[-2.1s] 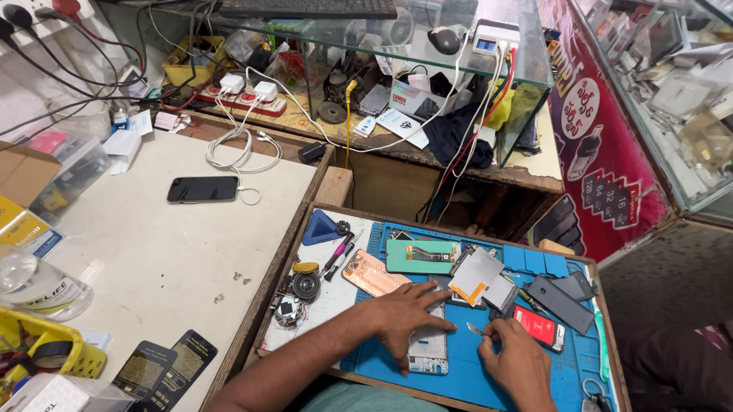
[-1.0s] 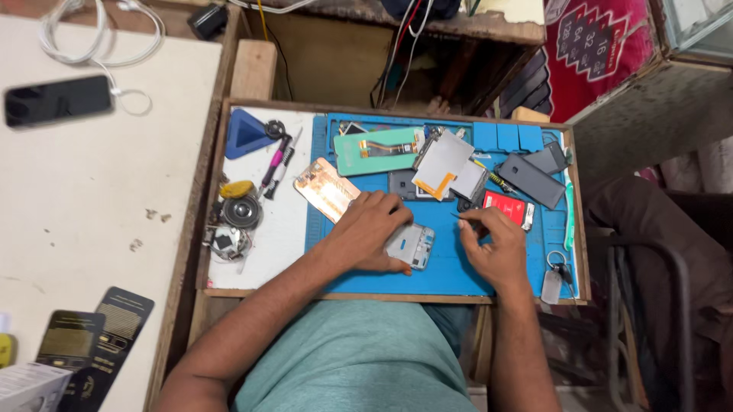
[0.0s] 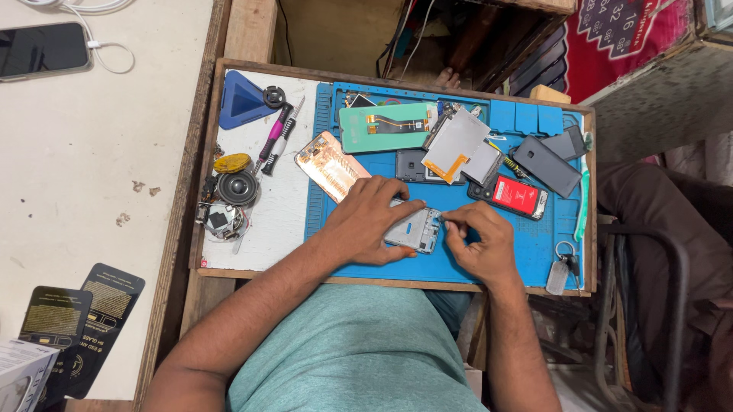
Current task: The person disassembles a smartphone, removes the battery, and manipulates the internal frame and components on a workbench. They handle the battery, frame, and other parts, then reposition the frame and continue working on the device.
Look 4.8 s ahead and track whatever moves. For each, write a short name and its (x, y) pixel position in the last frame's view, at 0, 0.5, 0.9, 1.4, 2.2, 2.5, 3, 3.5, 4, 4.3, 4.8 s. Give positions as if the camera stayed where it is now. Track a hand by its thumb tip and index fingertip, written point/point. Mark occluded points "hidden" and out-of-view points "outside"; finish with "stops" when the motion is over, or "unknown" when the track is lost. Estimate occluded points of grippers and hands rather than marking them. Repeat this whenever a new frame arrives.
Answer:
right hand: (448, 223)/(446, 210) (447, 222)/(446, 215) (447, 222)/(443, 218) (450, 222)/(446, 216) (452, 233)/(443, 227) (441, 234)/(438, 232) (454, 221)/(458, 214) (446, 220)/(441, 216) (442, 220)/(438, 216) (445, 218)/(440, 214) (445, 230)/(434, 227)

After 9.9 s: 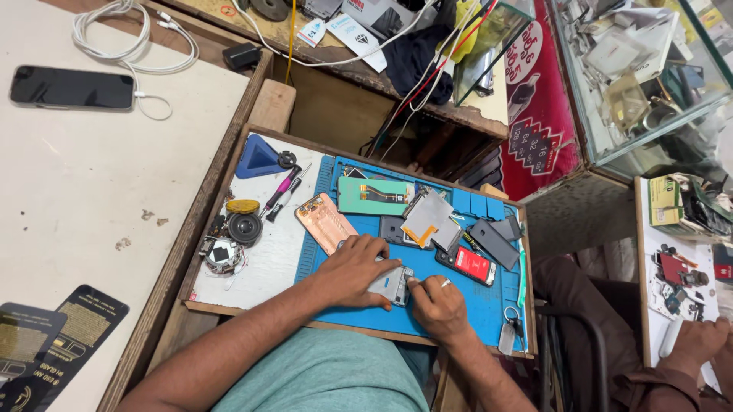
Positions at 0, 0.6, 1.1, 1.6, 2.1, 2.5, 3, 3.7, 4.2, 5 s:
grey smartphone internal frame: (371, 275) (371, 275) (376, 271) (377, 271) (386, 276) (387, 278) (386, 277) (389, 277) (387, 278) (373, 273)
small thin metal blade: (410, 279) (422, 271) (419, 271) (414, 275) (420, 274) (423, 272) (434, 271) (440, 248) (428, 262) (417, 262)
left hand: (386, 313)/(398, 261) (385, 312)/(399, 263) (385, 311)/(399, 261) (387, 310)/(401, 260) (398, 306)/(412, 259) (400, 309)/(412, 262) (394, 311)/(405, 261) (397, 313)/(410, 262) (398, 305)/(400, 256) (396, 304)/(394, 251)
right hand: (415, 284)/(413, 281) (426, 278)/(424, 274) (425, 276)/(425, 271) (423, 283)/(418, 276) (430, 288)/(423, 277) (432, 286)/(426, 276) (439, 281)/(436, 271) (448, 256)/(443, 248) (438, 257)/(442, 251) (427, 259)/(433, 261)

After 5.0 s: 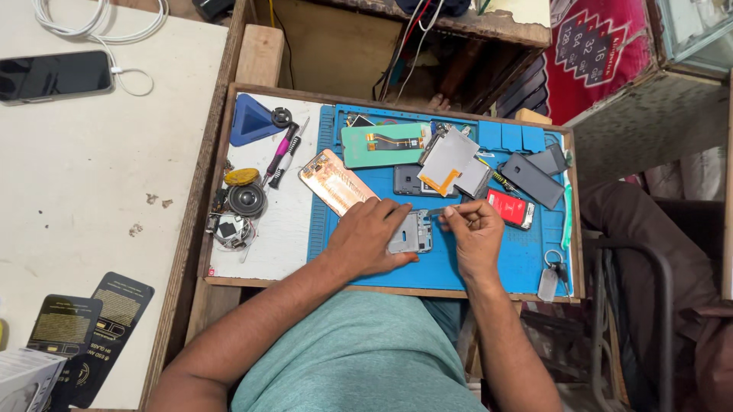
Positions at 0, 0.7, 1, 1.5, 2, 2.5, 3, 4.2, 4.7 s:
right hand: (448, 209)/(455, 211) (440, 210)/(447, 215) (439, 215)/(444, 220) (435, 211)/(438, 214) (438, 214)/(439, 217) (438, 209)/(438, 213) (435, 227)/(437, 223) (439, 214)/(440, 213) (436, 224)/(437, 221)

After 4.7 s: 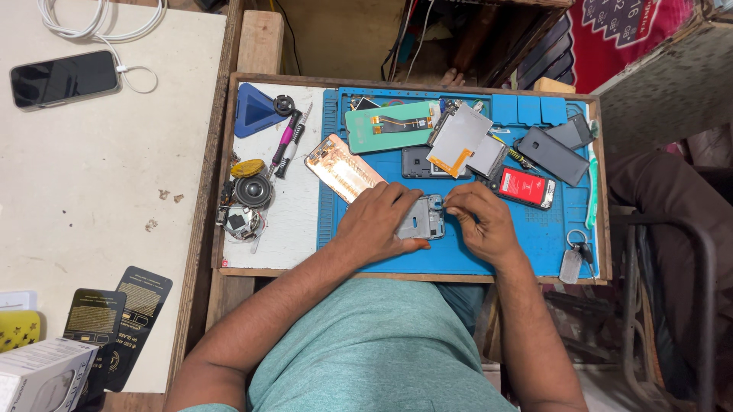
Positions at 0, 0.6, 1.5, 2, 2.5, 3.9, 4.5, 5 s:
small thin metal blade: (443, 206) (449, 202) (453, 198) (463, 191) (465, 192) (459, 197) (453, 201) (450, 202)
left hand: (425, 252)/(419, 193) (426, 250)/(418, 193) (427, 250)/(418, 192) (427, 247)/(421, 192) (434, 232)/(433, 225) (369, 194)/(366, 191) (381, 204)/(376, 196) (387, 200)/(387, 194)
right hand: (446, 208)/(447, 205) (455, 200)/(457, 199) (464, 196)/(466, 195) (477, 190)/(480, 187) (475, 191)/(478, 187) (468, 198)/(472, 193) (462, 201)/(464, 197) (458, 203)/(461, 197)

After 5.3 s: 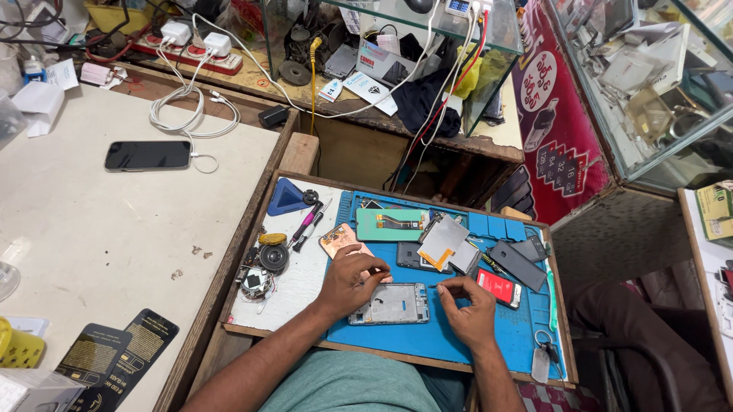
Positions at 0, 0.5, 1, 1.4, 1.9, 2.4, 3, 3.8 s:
left hand: (384, 276)/(386, 272) (382, 273)/(385, 274) (389, 277)/(390, 271) (390, 278)/(389, 272) (383, 275)/(394, 273) (395, 276)/(400, 271) (394, 279)/(398, 274) (399, 282)/(401, 276)
right hand: (441, 288)/(443, 283) (442, 281)/(444, 277) (440, 289)/(443, 287) (433, 289)/(436, 286) (431, 290)/(434, 286) stops

